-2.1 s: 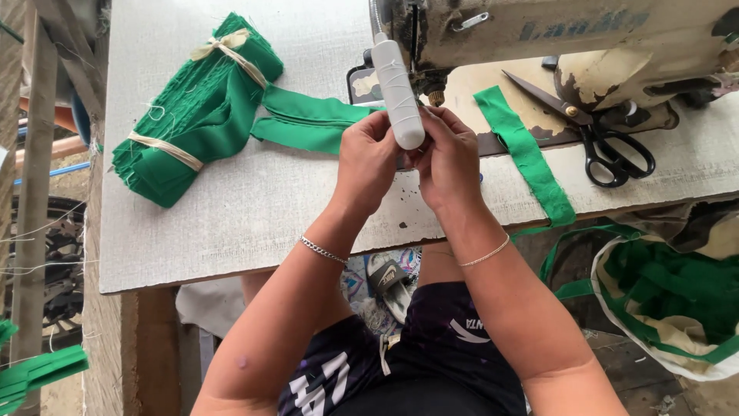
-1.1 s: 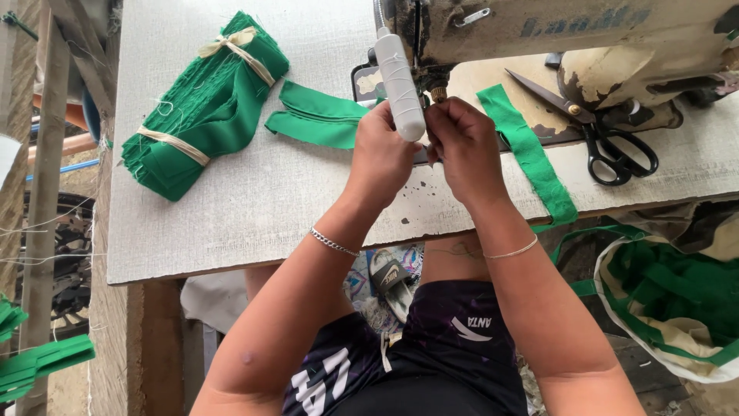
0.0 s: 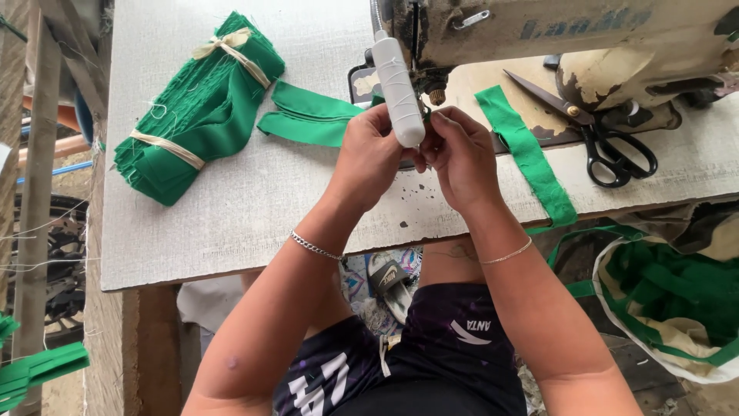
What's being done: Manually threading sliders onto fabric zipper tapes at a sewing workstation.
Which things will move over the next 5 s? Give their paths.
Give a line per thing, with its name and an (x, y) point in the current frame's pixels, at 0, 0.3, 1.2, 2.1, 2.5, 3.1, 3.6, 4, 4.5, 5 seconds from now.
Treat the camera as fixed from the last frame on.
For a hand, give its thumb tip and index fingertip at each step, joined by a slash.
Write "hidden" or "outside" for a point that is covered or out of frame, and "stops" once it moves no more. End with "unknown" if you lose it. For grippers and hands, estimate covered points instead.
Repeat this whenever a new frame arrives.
green zipper fabric panel: (326, 119) (327, 119) (325, 120) (324, 120) (327, 118) (324, 138) (321, 145) (325, 150) (323, 154) (323, 160)
small metal zipper slider: hidden hidden hidden hidden hidden hidden (389, 228) (385, 237) (386, 243) hidden
left hand: (421, 120)/(427, 128) (426, 116)/(431, 120) (422, 118)/(424, 118) (427, 110)/(425, 109) (415, 110)/(415, 116) (399, 192)/(405, 194) (379, 219)/(384, 220) (376, 223)/(378, 223) (373, 235)/(375, 234) (372, 241)/(371, 239)
right hand: (435, 117)/(424, 127) (427, 116)/(425, 129) (430, 112)/(424, 129) (428, 107)/(420, 128) (428, 106)/(420, 128) (409, 185)/(414, 207) (396, 210)/(395, 239) (397, 218)/(395, 244) (398, 227)/(393, 237) (384, 243)/(383, 253)

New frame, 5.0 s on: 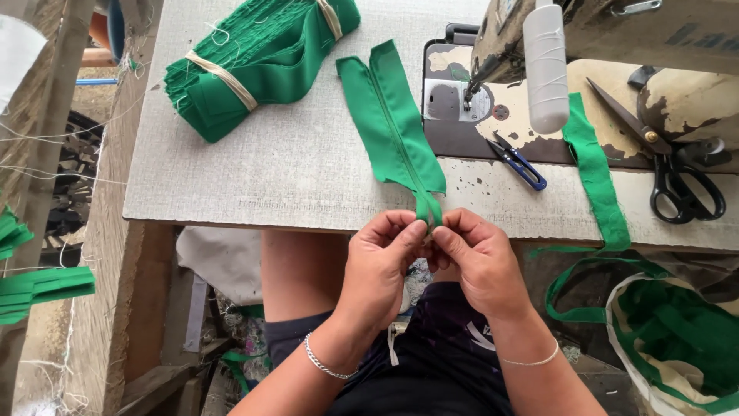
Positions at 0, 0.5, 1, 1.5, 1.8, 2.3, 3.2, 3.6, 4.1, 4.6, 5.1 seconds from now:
green zipper fabric panel: (393, 127) (392, 135) (395, 134) (396, 132) (395, 128) (399, 134) (384, 130) (377, 123) (371, 127) (368, 131) (373, 134)
small metal zipper slider: hidden hidden hidden hidden (444, 240) (434, 243) (413, 239) (406, 240) (399, 241) (392, 241) (402, 241)
left hand: (429, 224)/(426, 222) (429, 228)/(422, 222) (431, 233)/(424, 227) (434, 238)/(430, 227) (437, 238)/(439, 232) (433, 244)/(429, 235) (420, 240)/(414, 234) (397, 237)/(391, 235) (383, 237)/(382, 233) (390, 241)/(383, 233) (396, 244)/(391, 235)
right hand: (436, 228)/(431, 238) (439, 237)/(432, 244) (448, 238)/(439, 236) (452, 233)/(444, 232) (455, 230)/(452, 233) (447, 232)/(441, 238) (420, 251)/(421, 231) (410, 235)/(405, 216) (393, 240)/(385, 232) (397, 242)/(392, 240) (407, 247)/(409, 240)

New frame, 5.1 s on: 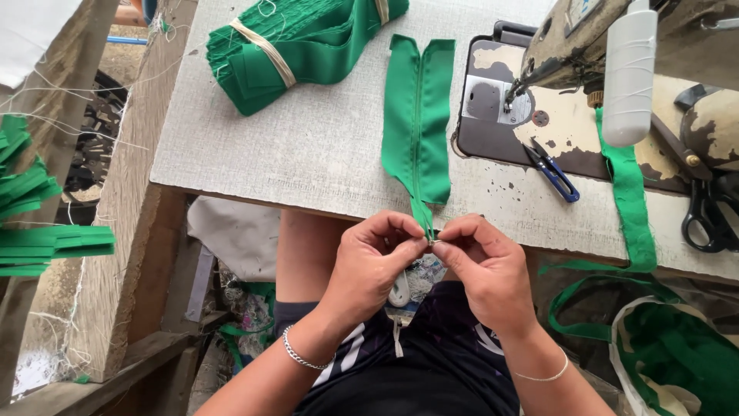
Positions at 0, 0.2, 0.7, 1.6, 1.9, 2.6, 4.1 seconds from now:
left hand: (426, 240)/(421, 231) (430, 244)/(425, 235) (425, 247)/(428, 243) (420, 249)/(425, 249) (420, 256)/(430, 251) (426, 249)/(431, 236) (425, 249)/(426, 243)
right hand: (436, 245)/(439, 238) (437, 252)/(440, 245) (440, 251)/(443, 248) (431, 256)/(433, 253) (436, 253)/(440, 250) (440, 247)/(431, 242) (439, 245)/(432, 235)

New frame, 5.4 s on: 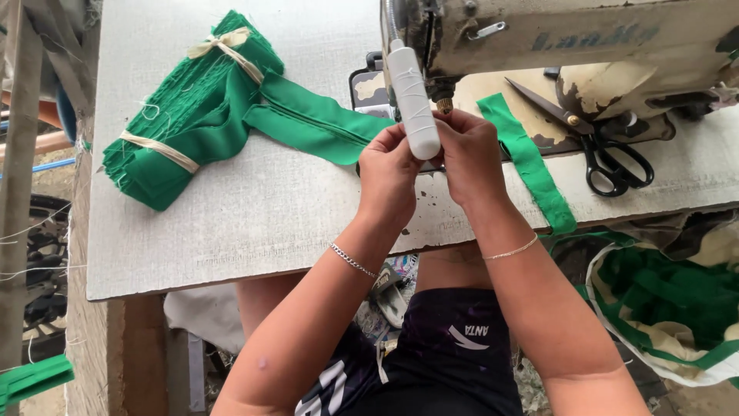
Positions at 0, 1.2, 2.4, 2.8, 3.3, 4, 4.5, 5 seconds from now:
green zipper fabric panel: (323, 126) (322, 124) (329, 123) (329, 122) (345, 127) (404, 147) (413, 145) (326, 211)
left hand: (424, 132)/(421, 128) (439, 125)/(430, 116) (417, 128)/(426, 124) (432, 139)/(404, 124) (428, 170)/(401, 164) (406, 101)/(409, 107) (412, 130)/(401, 121) (320, 224)/(304, 196)
right hand: (427, 121)/(423, 122) (438, 112)/(436, 126) (432, 121)/(436, 135) (427, 129)/(429, 143) (437, 154)/(434, 160) (443, 211)/(446, 220) (472, 206)/(471, 214) (370, 267)/(366, 248)

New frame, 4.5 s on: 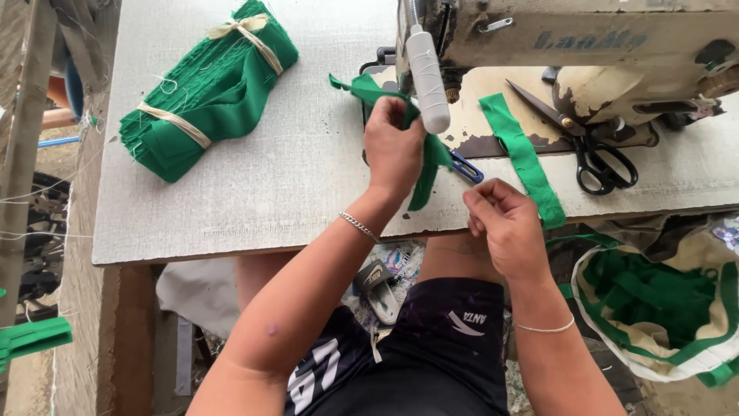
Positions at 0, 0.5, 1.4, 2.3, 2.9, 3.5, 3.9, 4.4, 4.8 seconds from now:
green zipper fabric panel: (418, 133) (334, 188) (272, 194) (269, 185) (269, 185) (269, 185) (278, 192) (289, 212) (280, 221)
narrow green fabric strip: (522, 158) (522, 158) (522, 158) (409, 212) (349, 229) (398, 205) (425, 194) (416, 204) (413, 209)
small metal zipper slider: hidden (328, 205) (300, 192) (299, 175) (299, 175) (299, 175) hidden hidden hidden
left hand: (417, 122)/(407, 112) (324, 204)/(312, 176) (303, 222)/(284, 188) (387, 231)/(379, 223) (329, 212)/(356, 192) (398, 183)/(382, 158) (376, 172)/(373, 163) (402, 194)/(393, 160) (400, 190)/(394, 179)
right hand: (469, 195)/(468, 202) (371, 244)/(368, 226) (407, 270)/(417, 214) (427, 241)/(428, 243) (411, 203)/(421, 154) (394, 208)/(389, 178) (417, 171)/(415, 178) (408, 194)/(404, 184) (403, 197)/(400, 187)

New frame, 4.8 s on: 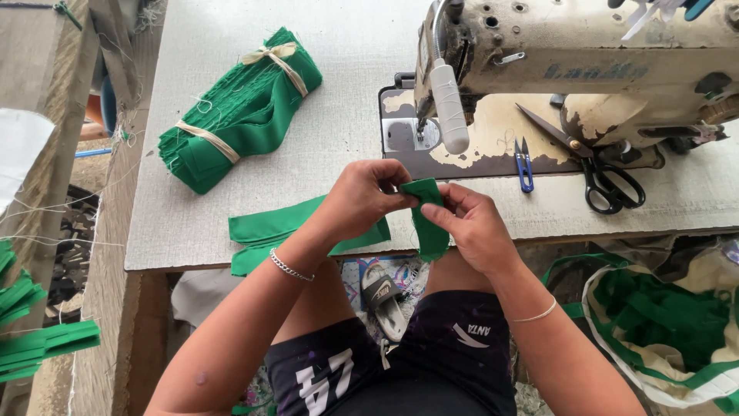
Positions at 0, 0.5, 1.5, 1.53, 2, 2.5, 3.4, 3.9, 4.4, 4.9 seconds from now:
green zipper fabric panel: (306, 228) (307, 225) (308, 224) (309, 224) (332, 245) (330, 248) (332, 251) (333, 257) (344, 259) (352, 260)
narrow green fabric strip: (430, 220) (428, 221) (424, 225) (424, 225) (425, 224) (422, 222) (421, 222) (419, 223) (414, 223) (422, 223)
right hand: (420, 208)/(417, 198) (424, 198)/(419, 196) stops

